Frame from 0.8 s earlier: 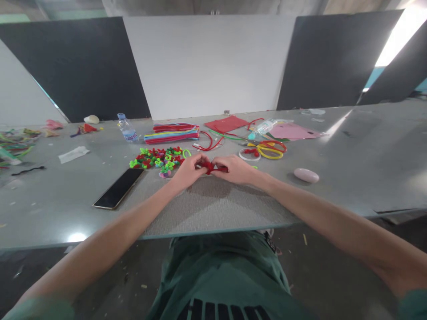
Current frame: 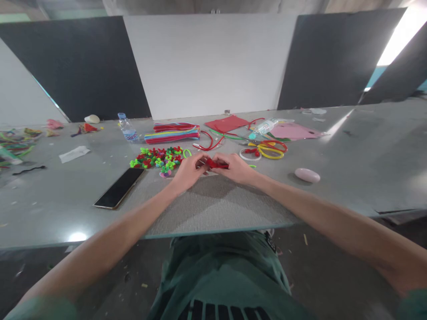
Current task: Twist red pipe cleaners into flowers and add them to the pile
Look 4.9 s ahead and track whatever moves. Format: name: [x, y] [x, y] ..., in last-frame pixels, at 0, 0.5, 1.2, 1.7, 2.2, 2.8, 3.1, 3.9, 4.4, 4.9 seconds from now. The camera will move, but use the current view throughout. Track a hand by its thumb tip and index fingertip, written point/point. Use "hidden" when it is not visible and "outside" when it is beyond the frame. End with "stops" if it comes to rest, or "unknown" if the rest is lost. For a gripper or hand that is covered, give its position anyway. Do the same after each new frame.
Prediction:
red pipe cleaner flower: [209, 164] [209, 164] [210, 163] [210, 165] [208, 167] [206, 170] stops
left hand: [211, 166]/[211, 164] [211, 169]/[212, 167] [209, 159]/[209, 161] [210, 160]/[213, 163] [211, 160]/[212, 165] [211, 162]/[209, 169] [212, 163]/[210, 170] [214, 166]/[207, 173] [215, 167]/[211, 174] [208, 170]/[206, 175]
right hand: [211, 169]/[213, 169] [211, 168]/[213, 171] [216, 159]/[217, 164] [218, 159]/[217, 163] [217, 161]/[216, 166] [215, 164]/[214, 168] stops

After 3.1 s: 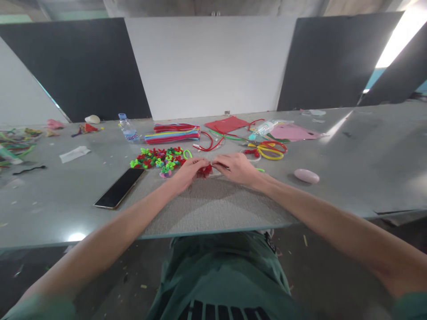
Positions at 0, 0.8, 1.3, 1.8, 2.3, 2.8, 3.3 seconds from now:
red pipe cleaner flower: [206, 170] [206, 172] [206, 173] [204, 172] [215, 149] [212, 167] hidden
left hand: [212, 163]/[210, 170] [214, 166]/[207, 174] [215, 168]/[211, 175] [207, 170]/[206, 175] [208, 165]/[209, 152] [231, 207]/[225, 213] [223, 144]/[215, 194]
right hand: [215, 165]/[214, 168] [216, 166]/[215, 171] [216, 167]/[215, 171] [215, 167]/[215, 172] [224, 149]/[225, 157] [210, 169]/[194, 175] [206, 122]/[183, 155]

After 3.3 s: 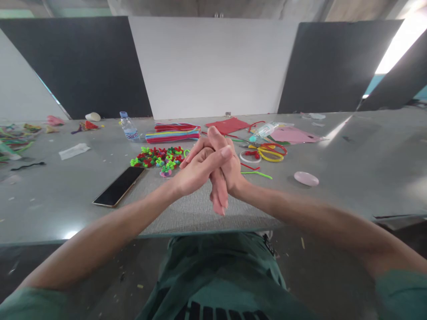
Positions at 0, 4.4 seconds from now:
left hand: [226, 146]/[216, 195] [213, 138]/[219, 132]
right hand: [209, 123]/[186, 155] [213, 143]/[196, 144]

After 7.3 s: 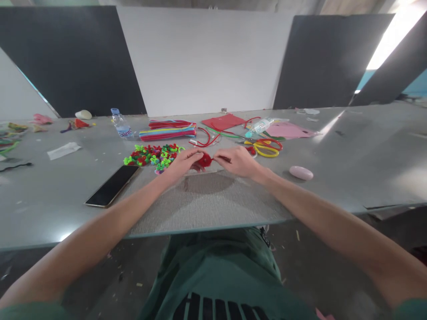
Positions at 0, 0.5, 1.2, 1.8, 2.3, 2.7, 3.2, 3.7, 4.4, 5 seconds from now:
left hand: [205, 155]/[208, 157] [204, 156]/[206, 153] [205, 160]/[204, 158] [208, 160]/[208, 161] [210, 170]/[212, 160] [213, 172]/[212, 165] [214, 172]/[211, 165] [206, 166]/[210, 164] [209, 163]/[211, 163] [209, 161]/[209, 162]
right hand: [217, 158]/[216, 164] [216, 157]/[215, 163] [217, 154]/[220, 162] [216, 166]/[210, 167] [219, 149]/[224, 145] [219, 150]/[225, 147] [218, 150]/[224, 146] [217, 153]/[221, 148] [212, 162]/[211, 161] [213, 161]/[209, 156]

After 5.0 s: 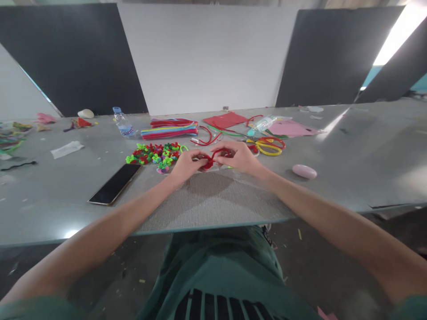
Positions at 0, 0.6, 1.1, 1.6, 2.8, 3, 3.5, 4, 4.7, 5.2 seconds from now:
red pipe cleaner flower: [207, 163] [207, 163] [206, 161] [206, 162] [209, 164] [211, 161] [209, 158] [207, 154] [205, 154] [203, 156]
left hand: [210, 160]/[211, 160] [211, 163]/[212, 161] [207, 163]/[211, 159] [208, 162]/[211, 159] [215, 167]/[214, 165] [210, 161]/[209, 156] [209, 160]/[206, 154] [205, 155]/[202, 148] [203, 154]/[204, 148] [205, 155]/[206, 150]
right hand: [215, 159]/[211, 154] [218, 154]/[213, 158] [227, 160]/[217, 159] [220, 157]/[220, 159] [214, 168]/[220, 170] [225, 145]/[223, 151] [215, 160]/[217, 167] [221, 151]/[222, 158] [228, 144]/[229, 151] [227, 147]/[226, 153]

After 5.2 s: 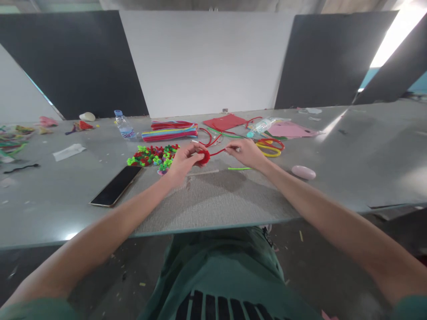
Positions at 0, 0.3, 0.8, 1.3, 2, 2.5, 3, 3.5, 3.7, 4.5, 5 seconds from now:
red pipe cleaner flower: [204, 157] [207, 160] stops
left hand: [205, 156]/[206, 152] [211, 159]/[212, 156] [213, 163]/[213, 159] [211, 161]/[212, 156] [215, 160]/[211, 162] [215, 164]/[212, 164] stops
right hand: [227, 149]/[226, 154] [218, 163]/[212, 160] [217, 159]/[218, 167] [217, 156]/[214, 163] [217, 158]/[215, 165] [217, 159]/[220, 165] stops

